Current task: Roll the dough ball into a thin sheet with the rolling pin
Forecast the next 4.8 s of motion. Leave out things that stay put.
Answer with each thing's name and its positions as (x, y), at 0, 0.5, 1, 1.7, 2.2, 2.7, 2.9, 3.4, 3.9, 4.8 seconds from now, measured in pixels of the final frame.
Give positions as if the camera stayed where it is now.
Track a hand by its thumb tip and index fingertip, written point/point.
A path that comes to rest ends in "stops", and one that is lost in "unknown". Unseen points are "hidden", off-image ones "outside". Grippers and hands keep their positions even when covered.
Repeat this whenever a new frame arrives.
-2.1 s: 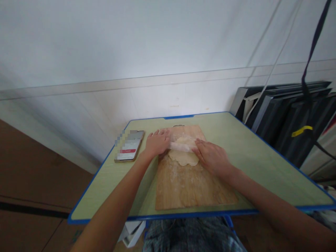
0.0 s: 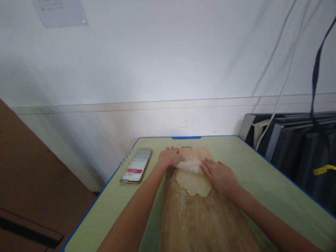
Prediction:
right hand: (201, 166)/(201, 165) (202, 162)/(201, 162) (205, 170)/(201, 164) (203, 167)/(199, 162) (202, 170)/(201, 162) (200, 172)/(201, 167) (201, 174)/(202, 167) (200, 175)/(201, 167) (200, 173)/(200, 165) (201, 179)/(201, 166)

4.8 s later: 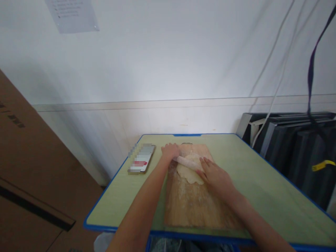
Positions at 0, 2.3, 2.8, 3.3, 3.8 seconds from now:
right hand: (199, 170)/(200, 160) (198, 173)/(200, 163) (194, 177)/(198, 165) (195, 175)/(198, 165) (193, 178)/(196, 165)

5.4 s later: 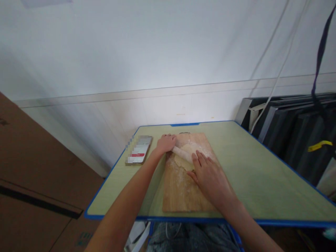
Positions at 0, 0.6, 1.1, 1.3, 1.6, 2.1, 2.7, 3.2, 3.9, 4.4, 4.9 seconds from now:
right hand: (191, 170)/(193, 156) (194, 165)/(196, 156) (188, 177)/(190, 159) (190, 172)/(193, 157) (194, 166)/(196, 156) (188, 175)/(190, 161) (192, 169)/(195, 158) (190, 172)/(191, 159) (187, 179)/(189, 163) (192, 169)/(194, 159) (188, 175)/(190, 160)

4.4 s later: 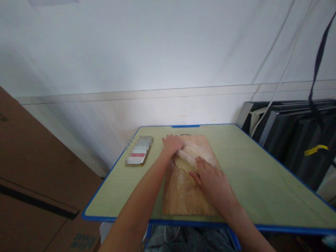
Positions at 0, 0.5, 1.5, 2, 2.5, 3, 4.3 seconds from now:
wooden rolling pin: (187, 158) (183, 160) (186, 159) (184, 160) (187, 159) (182, 163) (187, 161)
left hand: (180, 140)/(178, 140) (175, 142)/(174, 138) (184, 144)/(181, 140) (183, 145)/(181, 138) (187, 141)/(183, 138) (180, 145)/(177, 140) (186, 143)/(182, 140)
right hand: (193, 171)/(196, 160) (189, 176)/(191, 162) (194, 170)/(196, 160) (192, 174)/(194, 162) (195, 169)/(197, 159) (188, 182)/(190, 166) (194, 174)/(194, 163)

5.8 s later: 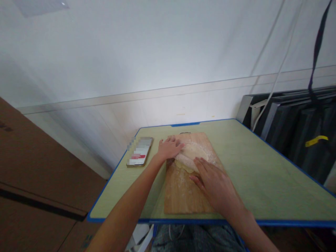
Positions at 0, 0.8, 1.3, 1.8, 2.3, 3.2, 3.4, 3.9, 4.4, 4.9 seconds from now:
left hand: (183, 144)/(180, 143) (183, 144)/(181, 143) (189, 138)/(185, 137) (181, 145)/(179, 136) (191, 142)/(186, 133) (186, 142)/(184, 138) (186, 143)/(184, 137) (185, 145)/(182, 139) (186, 146)/(184, 142) (188, 144)/(185, 142)
right hand: (193, 174)/(192, 162) (193, 176)/(192, 165) (196, 171)/(197, 160) (189, 183)/(190, 166) (196, 176)/(195, 162) (195, 178)/(195, 163) (194, 181)/(194, 165) (190, 184)/(191, 166) (190, 186)/(189, 168) (193, 181)/(192, 164)

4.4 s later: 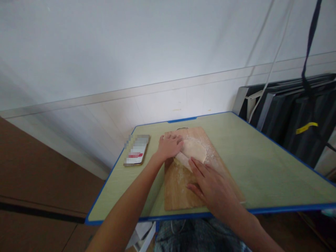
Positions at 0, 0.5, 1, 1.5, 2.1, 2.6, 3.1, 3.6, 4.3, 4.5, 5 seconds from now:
left hand: (183, 142)/(181, 138) (185, 140)/(182, 138) (180, 143)/(180, 139) (183, 142)/(182, 140) (174, 147)/(174, 142) (188, 142)/(185, 139) (187, 141)/(184, 139) (186, 143)/(183, 139) (191, 139)/(187, 140) (187, 141)/(185, 140) (185, 141)/(183, 140)
right hand: (188, 181)/(187, 163) (192, 176)/(189, 160) (188, 183)/(187, 164) (189, 178)/(190, 161) (184, 188)/(183, 169) (197, 176)/(192, 161) (199, 174)/(193, 161) (200, 174)/(191, 162) (202, 171)/(194, 161) (201, 173)/(194, 162) (202, 170)/(196, 162)

